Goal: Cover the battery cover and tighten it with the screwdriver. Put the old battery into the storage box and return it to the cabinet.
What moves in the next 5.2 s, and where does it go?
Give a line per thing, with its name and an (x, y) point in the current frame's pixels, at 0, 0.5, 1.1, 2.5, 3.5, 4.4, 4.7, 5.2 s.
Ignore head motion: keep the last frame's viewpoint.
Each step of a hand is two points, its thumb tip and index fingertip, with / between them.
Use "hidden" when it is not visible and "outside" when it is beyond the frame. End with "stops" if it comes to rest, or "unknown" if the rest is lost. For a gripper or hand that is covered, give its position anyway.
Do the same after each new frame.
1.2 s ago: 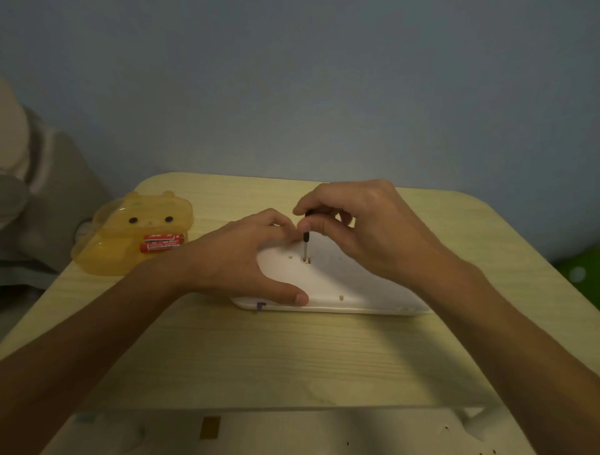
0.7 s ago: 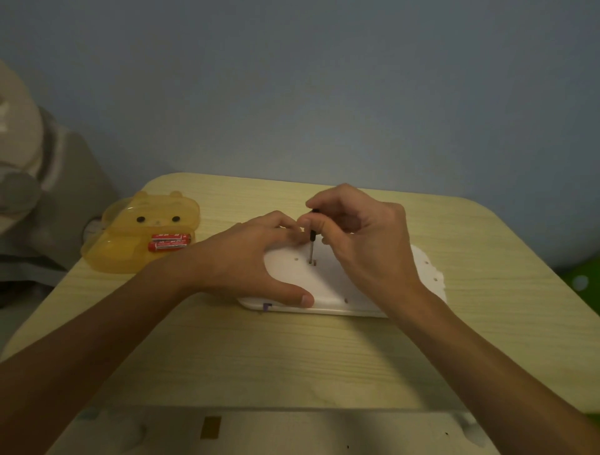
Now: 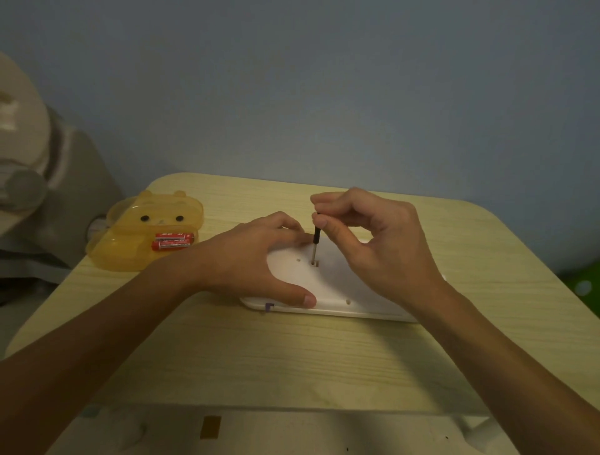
small black-handled screwdriver: (317, 236) (347, 216) (447, 263) hidden (450, 269) (450, 269) (448, 269) outside
yellow bear-face storage box with batteries: (145, 235) (145, 235) (145, 235) (177, 247) (163, 265) (352, 234) (387, 242) hidden
left hand: (311, 300)/(318, 242) (311, 301)/(315, 236) (313, 299)/(315, 234) (176, 195)/(181, 191) (172, 283)/(187, 241) (341, 255)/(351, 197) (376, 269)/(380, 209) unknown
right hand: (320, 218)/(322, 212) (345, 198)/(358, 187) (436, 267)/(428, 263) (302, 205)/(295, 206) (181, 273)/(185, 232) (445, 257)/(442, 244) (448, 266)/(446, 266) outside

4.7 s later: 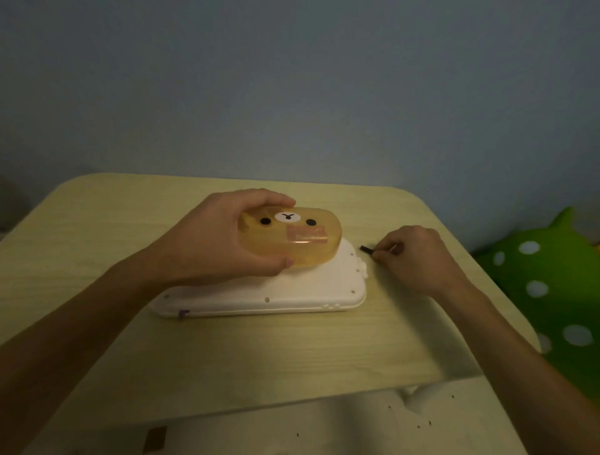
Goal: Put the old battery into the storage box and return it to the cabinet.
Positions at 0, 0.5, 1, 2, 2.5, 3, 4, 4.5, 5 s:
small black-handled screwdriver: (377, 254) outside hidden hidden hidden hidden hidden hidden hidden
right hand: (376, 252)/(375, 251) outside unknown

